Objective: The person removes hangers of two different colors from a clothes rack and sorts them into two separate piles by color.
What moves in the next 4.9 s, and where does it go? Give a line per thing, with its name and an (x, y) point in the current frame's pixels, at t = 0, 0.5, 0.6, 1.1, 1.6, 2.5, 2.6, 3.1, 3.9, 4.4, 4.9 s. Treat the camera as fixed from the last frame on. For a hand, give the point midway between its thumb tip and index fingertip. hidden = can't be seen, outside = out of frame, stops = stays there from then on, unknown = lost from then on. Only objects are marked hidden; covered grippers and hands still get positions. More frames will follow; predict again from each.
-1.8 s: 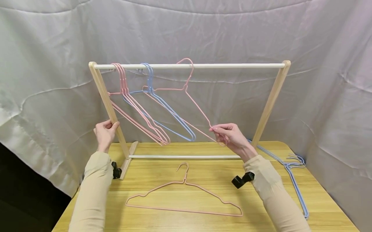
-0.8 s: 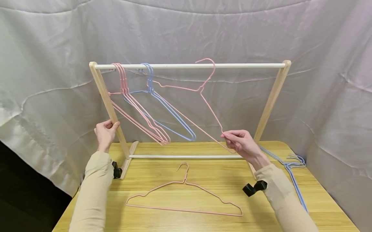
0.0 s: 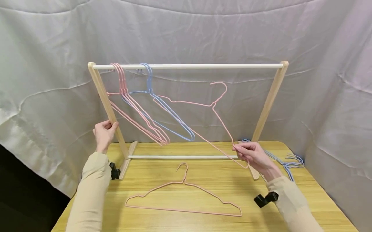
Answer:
pink wire hanger: (207, 121) (209, 137) (206, 141) (198, 167) (190, 183) (185, 196) stops
right hand: (236, 149) (238, 161) (237, 164) (233, 183) (228, 194) (223, 201) (222, 199) (209, 148) (186, 129) (188, 128) (192, 128)

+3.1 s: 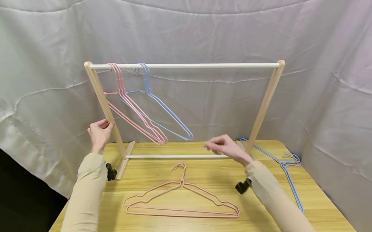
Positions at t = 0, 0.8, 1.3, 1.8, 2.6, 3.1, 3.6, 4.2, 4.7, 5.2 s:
blue wire hanger: (156, 106) (156, 106) (158, 106) (163, 105) (164, 101) (168, 102) (176, 106) (191, 113) (213, 116) (245, 118)
right hand: (207, 148) (184, 128) (186, 127) (190, 128) (193, 129) (197, 131) (205, 136) (219, 146) (236, 152) (255, 159)

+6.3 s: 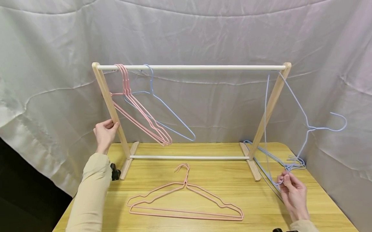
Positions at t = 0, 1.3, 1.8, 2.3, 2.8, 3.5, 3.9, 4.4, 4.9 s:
blue wire hanger: (292, 130) (285, 149) (282, 161) (282, 172) (282, 177) stops
right hand: (286, 173) (299, 185) (301, 193) (304, 196) unknown

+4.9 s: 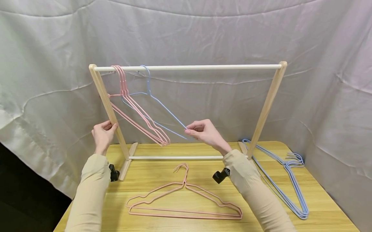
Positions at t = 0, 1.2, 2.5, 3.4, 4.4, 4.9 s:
blue wire hanger: (156, 110) (165, 105) (201, 102) (245, 115) (293, 123) (309, 127)
right hand: (186, 132) (198, 132) (235, 142) (270, 157) (301, 169) (310, 174)

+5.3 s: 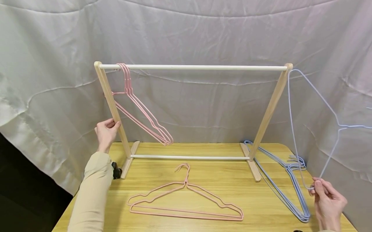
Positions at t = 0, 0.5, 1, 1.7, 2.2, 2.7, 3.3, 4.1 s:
blue wire hanger: (321, 131) (304, 143) (288, 157) (283, 175) stops
right hand: (317, 178) (314, 184) (307, 195) (308, 202) (301, 188) (238, 153) (177, 132) (160, 129)

